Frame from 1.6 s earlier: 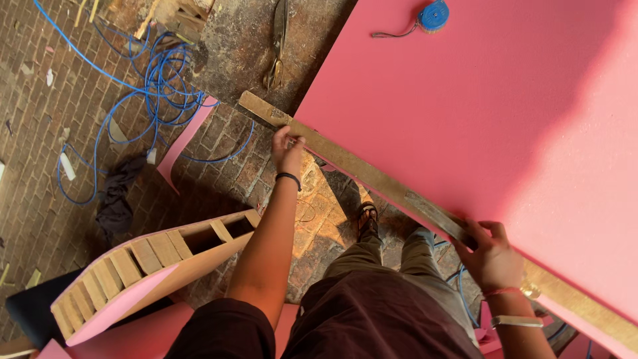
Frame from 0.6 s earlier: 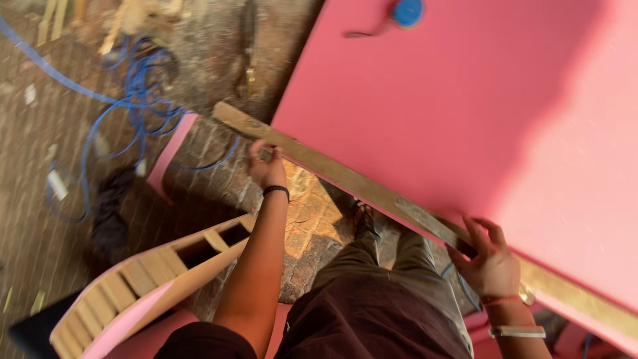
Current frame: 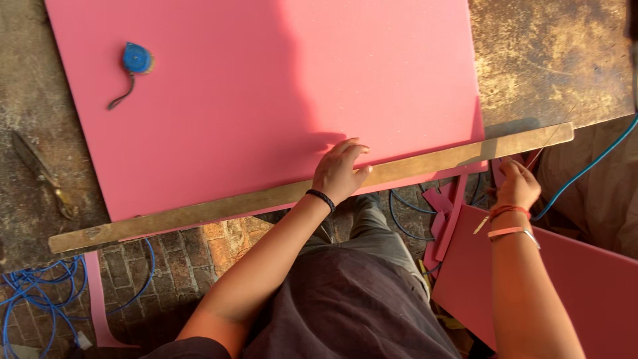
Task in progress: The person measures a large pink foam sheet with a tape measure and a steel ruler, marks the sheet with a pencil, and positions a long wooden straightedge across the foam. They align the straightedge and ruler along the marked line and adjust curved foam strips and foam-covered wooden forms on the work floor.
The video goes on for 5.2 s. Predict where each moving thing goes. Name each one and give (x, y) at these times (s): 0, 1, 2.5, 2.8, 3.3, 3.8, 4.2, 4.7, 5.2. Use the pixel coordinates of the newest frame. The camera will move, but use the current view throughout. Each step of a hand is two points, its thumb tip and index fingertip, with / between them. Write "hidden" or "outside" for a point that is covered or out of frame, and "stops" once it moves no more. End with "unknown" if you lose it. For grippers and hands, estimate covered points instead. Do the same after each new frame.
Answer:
long wooden straightedge: (319, 187) (331, 199) (319, 185) (279, 187) (236, 190) (217, 190) stops
steel ruler: (513, 185) (529, 175) (536, 105) (374, 54) (190, 162) (132, 203) (135, 206) (139, 203) (146, 199)
left hand: (368, 167)/(364, 149) (407, 160)/(390, 114) (376, 145)/(371, 114) (256, 165)/(227, 149) (226, 200)/(163, 208) (219, 196)/(162, 201) (220, 199)/(174, 205) (216, 200)/(165, 205) (217, 198)/(158, 204)
right hand: (504, 154)/(501, 152) (495, 176)/(505, 181) (511, 142)/(519, 124) (408, 96)/(398, 96) (241, 165)/(222, 150) (159, 195)/(133, 192) (160, 201)/(136, 194) (181, 193)/(152, 190) (182, 194)/(148, 191)

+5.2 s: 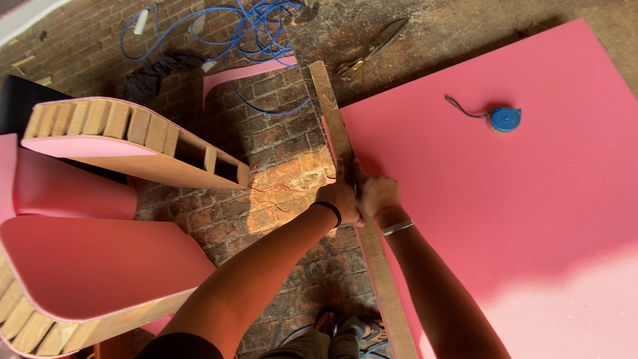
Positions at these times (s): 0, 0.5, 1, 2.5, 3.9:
long wooden straightedge: (366, 224) (367, 228) (373, 231) (378, 282) (369, 225)
steel ruler: (351, 160) (365, 202) (388, 266) outside (362, 192)
left hand: (358, 225)/(347, 169) (359, 225)/(348, 168) (363, 224)/(353, 185) (387, 315)/(374, 252) (375, 269)/(362, 224)
right hand: (358, 190)/(359, 161) (374, 229)/(374, 204) (401, 304)/(398, 272) outside (365, 217)/(365, 184)

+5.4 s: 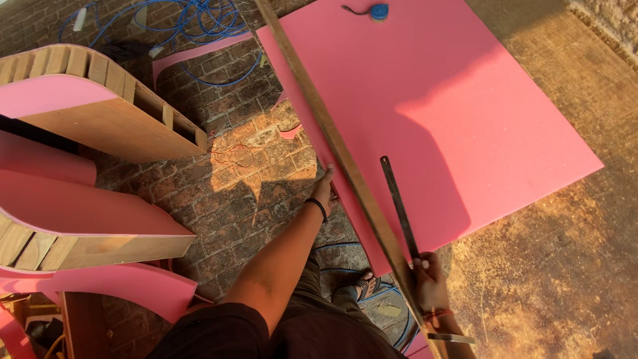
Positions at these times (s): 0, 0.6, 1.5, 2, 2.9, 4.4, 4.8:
long wooden straightedge: (334, 140) (365, 95) (367, 91) (367, 91) (358, 118) (423, 67) (416, 69)
steel ruler: (401, 214) (444, 179) (367, 104) (367, 49) (377, 113) (436, 64) (349, 81)
blue tape measure: (378, 12) (378, 12) (378, 12) (378, 12) (378, 12) (319, 37) (265, 69)
long thick pink foam strip: (321, 160) (231, 122) (226, 28) outside outside stops
left hand: (334, 162)/(340, 171) (238, 172)/(221, 163) (205, 77)/(190, 58) outside (303, 12)/outside (324, 72)/(330, 68) (286, 85)/(289, 98)
right hand: (416, 256)/(414, 257) (442, 222)/(447, 222) (347, 145)/(348, 139) (346, 87)/(347, 83) (353, 136)/(373, 127) (419, 92)/(436, 78) (328, 103)/(332, 107)

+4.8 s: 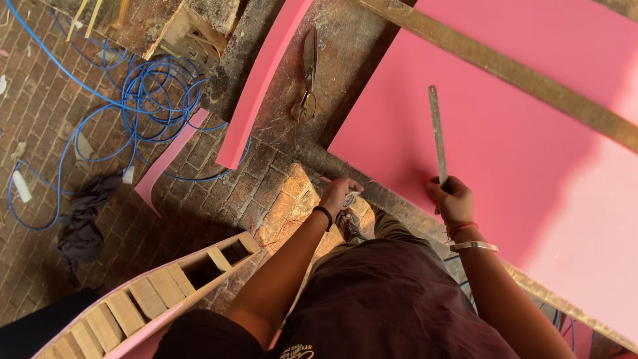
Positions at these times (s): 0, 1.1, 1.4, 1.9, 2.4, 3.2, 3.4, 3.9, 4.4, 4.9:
steel ruler: (439, 142) (567, 259) (584, 277) (551, 256) (500, 202) (383, 163) (379, 152) (362, 99) (324, 95) (323, 105)
blue tape measure: (348, 196) (364, 211) (375, 203) (355, 223) (332, 219) (335, 250) (329, 243) (300, 197) (300, 184) (313, 190)
large pink foam sheet: (518, 125) (555, 160) (566, 160) (546, 158) (519, 157) (480, 132) stops
left hand: (356, 180)/(363, 189) (368, 174)/(371, 178) (373, 154)/(376, 175) (363, 185)/(357, 196) (330, 183)/(333, 188) (363, 209)/(362, 203) (370, 208)/(361, 192) (323, 182)/(324, 181) (323, 178)/(323, 181) (331, 182)/(334, 187)
right hand: (431, 182)/(433, 180) (501, 252)/(491, 248) (521, 265)/(511, 263) (499, 268)/(493, 270) (472, 245)/(468, 244) (381, 214)/(380, 216) (371, 205)/(372, 211) (352, 154)/(359, 149) (318, 146)/(323, 139) (325, 154)/(329, 149)

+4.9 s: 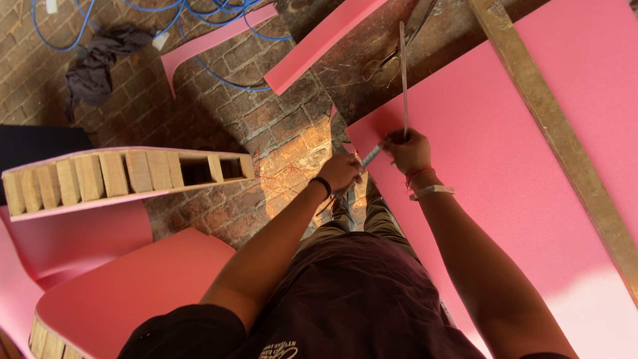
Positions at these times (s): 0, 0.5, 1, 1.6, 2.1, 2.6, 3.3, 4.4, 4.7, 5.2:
steel ruler: (405, 88) (433, 149) (435, 180) (427, 197) (430, 209) (425, 215) (429, 212) (534, 302) outside outside
blue tape measure: (351, 172) (370, 194) (363, 187) (363, 188) (364, 188) (367, 188) (369, 187) (407, 272) (433, 332) (444, 342)
left hand: (364, 166)/(363, 172) (380, 194)/(378, 197) (375, 188)/(375, 190) (372, 189)/(375, 186) (372, 188)/(378, 185) (375, 187)/(381, 184) (379, 188)/(381, 184) (418, 276)/(420, 271) (446, 337)/(448, 333) (456, 351)/(455, 344)
right hand: (377, 139)/(383, 136) (414, 188)/(419, 185) (437, 209)/(431, 212) (436, 232)/(433, 228) (441, 245)/(438, 237) (439, 248)/(434, 245) (446, 241)/(441, 232) (523, 340)/(520, 332) outside outside

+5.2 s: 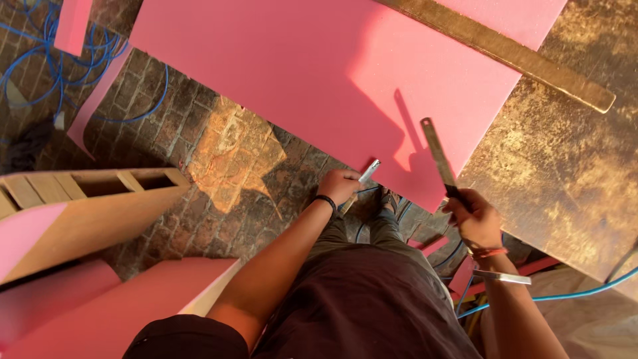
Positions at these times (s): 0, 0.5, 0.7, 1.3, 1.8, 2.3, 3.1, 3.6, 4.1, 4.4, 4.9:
long wooden straightedge: (459, 27) (459, 27) (459, 27) (459, 27) (459, 27) (459, 27) outside outside (284, 76) (266, 98) (263, 101)
steel ruler: (442, 165) (428, 161) (423, 164) (410, 172) (414, 171) (445, 131) outside (410, 17) (398, 135) (356, 137) (352, 151)
blue tape measure: (351, 183) (353, 182) (352, 181) (354, 180) (354, 180) (334, 175) (311, 23) (288, 11) (281, 13) stops
left hand: (362, 184)/(363, 180) (362, 178)/(362, 176) (359, 177)/(361, 175) (363, 176)/(365, 173) (365, 177)/(364, 173) (342, 161)/(346, 168) (325, 42)/(330, 39) (307, 53)/(306, 25) (277, 52)/(235, 48) (250, 69)/(204, 64) (244, 79)/(200, 73)
right hand: (453, 199)/(450, 193) (449, 187)/(445, 183) (448, 189)/(444, 179) (439, 195)/(427, 181) (445, 193)/(432, 180) (458, 167)/(458, 153) (388, 24)/outside (412, 56)/(425, 39) (401, 165)/(409, 138) (368, 167)/(373, 142) (364, 176)/(371, 155)

